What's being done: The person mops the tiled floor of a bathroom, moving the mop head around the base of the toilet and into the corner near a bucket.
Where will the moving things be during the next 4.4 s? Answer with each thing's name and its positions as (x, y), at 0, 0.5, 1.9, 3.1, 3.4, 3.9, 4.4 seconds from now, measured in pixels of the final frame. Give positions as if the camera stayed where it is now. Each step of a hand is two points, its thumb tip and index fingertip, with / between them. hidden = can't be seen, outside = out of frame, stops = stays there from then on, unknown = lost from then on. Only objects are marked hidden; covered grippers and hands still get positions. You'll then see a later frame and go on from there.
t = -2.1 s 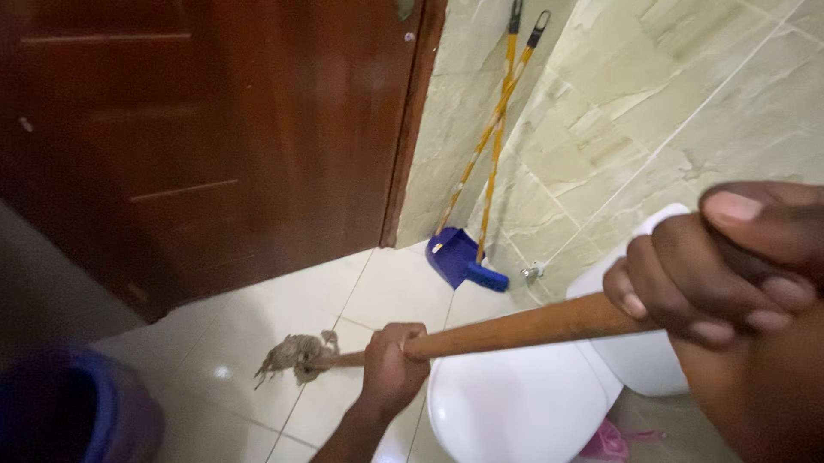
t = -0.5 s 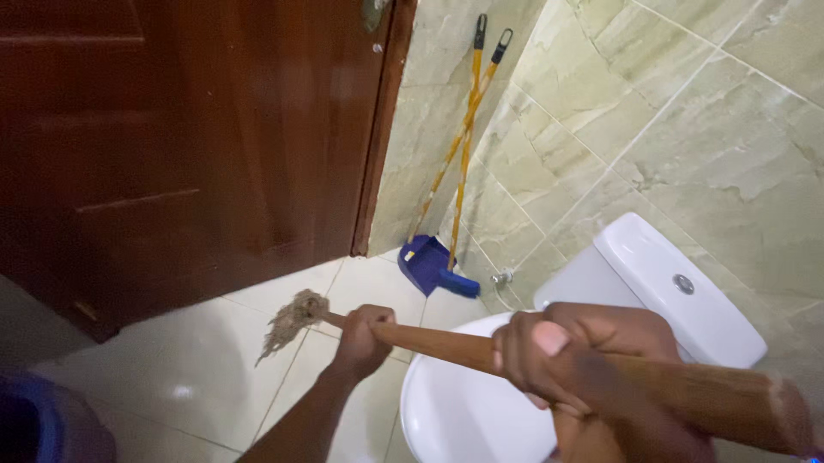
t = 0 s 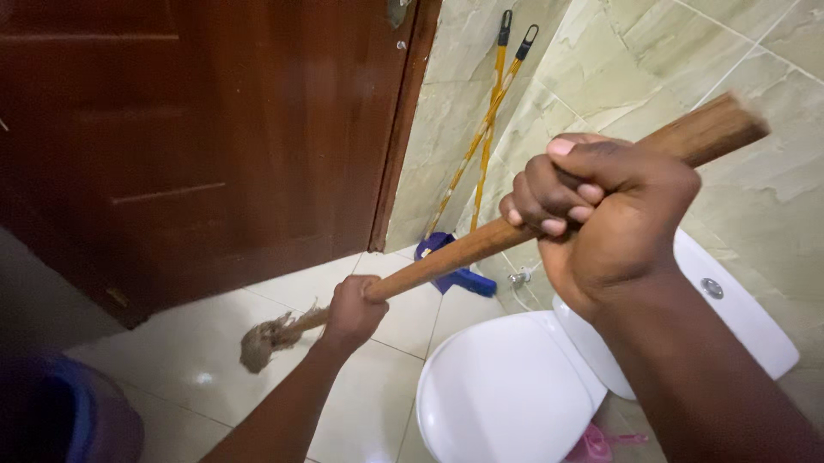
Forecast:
string mop with wooden handle: (438, 264) (456, 287) (458, 326) (484, 301) (444, 331) (438, 304) (446, 263)
left hand: (378, 303)/(382, 301) (396, 307)/(397, 315) (384, 336)/(385, 340) (414, 321)/(416, 323) (373, 345)/(372, 352) (371, 319)/(370, 329) (392, 294)/(393, 293)
right hand: (578, 144)/(607, 201) (607, 187)/(646, 258) (634, 259)/(656, 319) (676, 218)/(696, 275) (601, 270)/(616, 323) (598, 215)/(641, 277) (587, 163)/(617, 217)

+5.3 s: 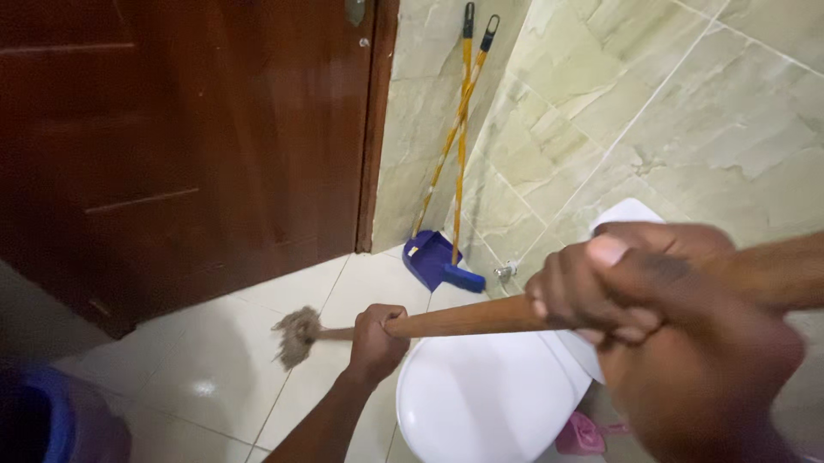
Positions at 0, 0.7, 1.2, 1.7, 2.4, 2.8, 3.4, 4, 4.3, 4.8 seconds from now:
string mop with wooden handle: (457, 320) (424, 330) (489, 340) (590, 388) outside outside outside outside outside outside
left hand: (402, 321)/(398, 335) (367, 359)/(368, 359) (417, 355)/(418, 365) (493, 399)/(491, 404) outside outside outside outside outside (404, 442)/(403, 456)
right hand: (619, 236)/(649, 305) (571, 233)/(596, 283) (693, 234)/(729, 291) outside outside outside outside outside outside outside

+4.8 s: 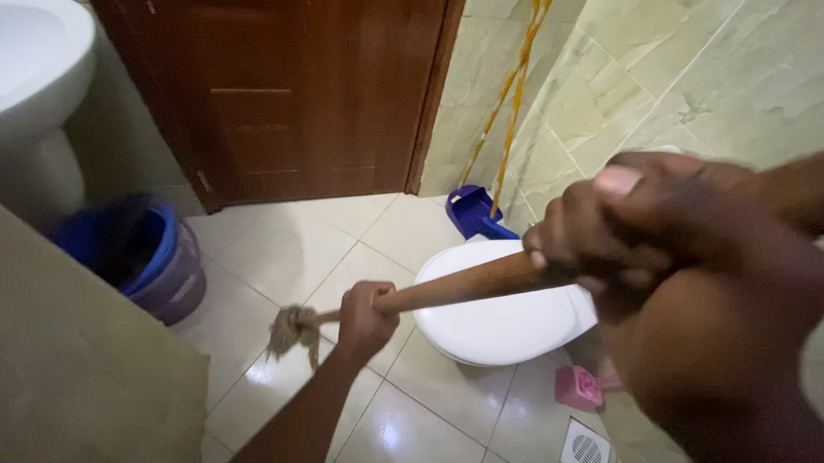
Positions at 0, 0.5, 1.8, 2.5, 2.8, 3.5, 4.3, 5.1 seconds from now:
string mop with wooden handle: (444, 291) (389, 248) (365, 153) (298, 94) (281, 40) (270, 42) (346, 53) (319, 74)
left hand: (392, 303)/(387, 312) (357, 277)/(357, 288) (340, 206)/(341, 209) (283, 169)/(282, 173) (285, 111)/(284, 119) (258, 119)/(259, 120) (348, 117)/(346, 120) (300, 132)/(297, 133)
right hand: (633, 176)/(667, 257) (523, 99)/(551, 158) outside/(446, 42) outside outside outside outside outside

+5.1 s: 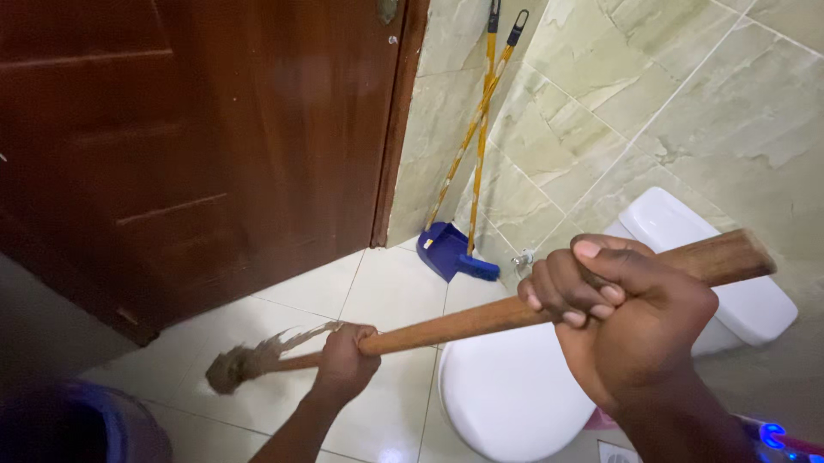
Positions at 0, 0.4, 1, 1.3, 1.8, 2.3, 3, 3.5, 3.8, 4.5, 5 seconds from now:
string mop with wooden handle: (438, 331) (461, 316) (492, 296) (446, 298) (512, 230) (523, 208) (451, 226) (538, 233) (542, 237) (415, 283) (438, 266)
left hand: (372, 350)/(371, 355) (397, 347)/(398, 349) (435, 320)/(441, 314) (377, 334)/(380, 324) (441, 272)/(442, 273) (467, 245)/(466, 246) (396, 261)/(393, 265) (502, 265)/(495, 265) (497, 275)/(498, 272) (357, 310)/(356, 316) (383, 297)/(384, 307)
right hand: (601, 244)/(624, 293) (655, 196)/(687, 247) (689, 203)/(708, 243) (586, 220)/(605, 253) (668, 116)/(684, 156) (669, 112)/(677, 148) (585, 138)/(595, 170) (661, 137)/(669, 178) (715, 136)/(730, 174) (543, 207)/(556, 236) (583, 145)/(614, 188)

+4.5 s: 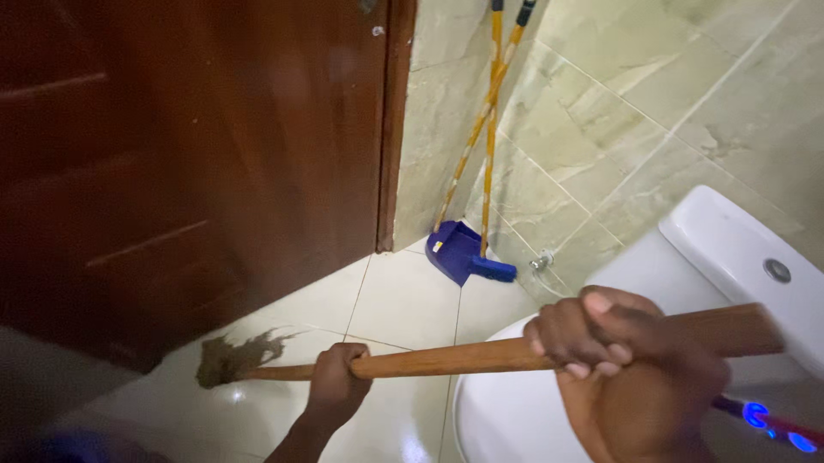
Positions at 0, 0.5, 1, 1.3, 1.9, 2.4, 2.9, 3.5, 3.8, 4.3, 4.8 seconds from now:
string mop with wooden handle: (431, 361) (458, 362) (449, 439) outside outside outside outside outside outside outside outside
left hand: (367, 368)/(365, 377) (396, 361)/(396, 376) (402, 423)/(399, 427) outside (358, 461)/outside outside outside outside outside outside outside
right hand: (616, 298)/(639, 342) (728, 257)/(798, 347) (780, 450)/outside outside unknown

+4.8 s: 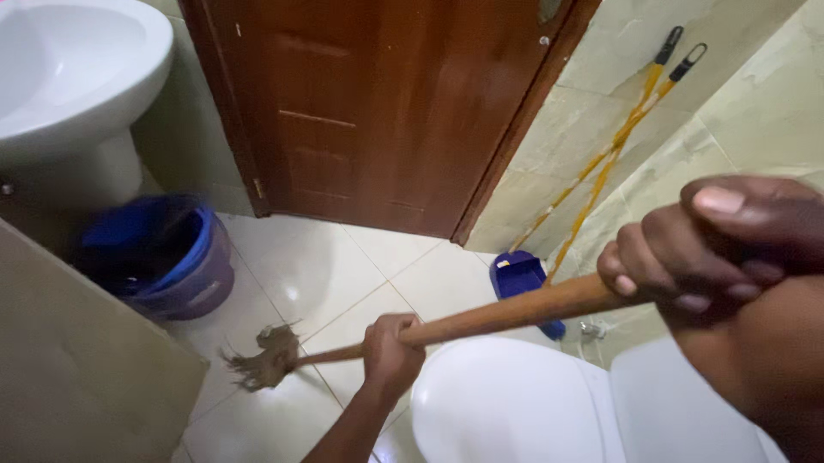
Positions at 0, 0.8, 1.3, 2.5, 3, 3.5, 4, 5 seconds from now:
string mop with wooden handle: (470, 323) (464, 345) (381, 334) (341, 240) (372, 231) (467, 242) (456, 278) (558, 414)
left hand: (415, 336)/(416, 349) (410, 346)/(413, 353) (327, 346)/(330, 345) (298, 251)/(295, 249) (336, 253)/(330, 246) (439, 265)/(425, 262) (415, 293)/(403, 297) (465, 401)/(468, 395)
right hand: (713, 181)/(766, 257) (694, 284)/(716, 337) (532, 264)/(550, 305) (421, 195)/(423, 232) (474, 171)/(478, 209) (627, 191)/(642, 243) (659, 234)/(670, 284) outside

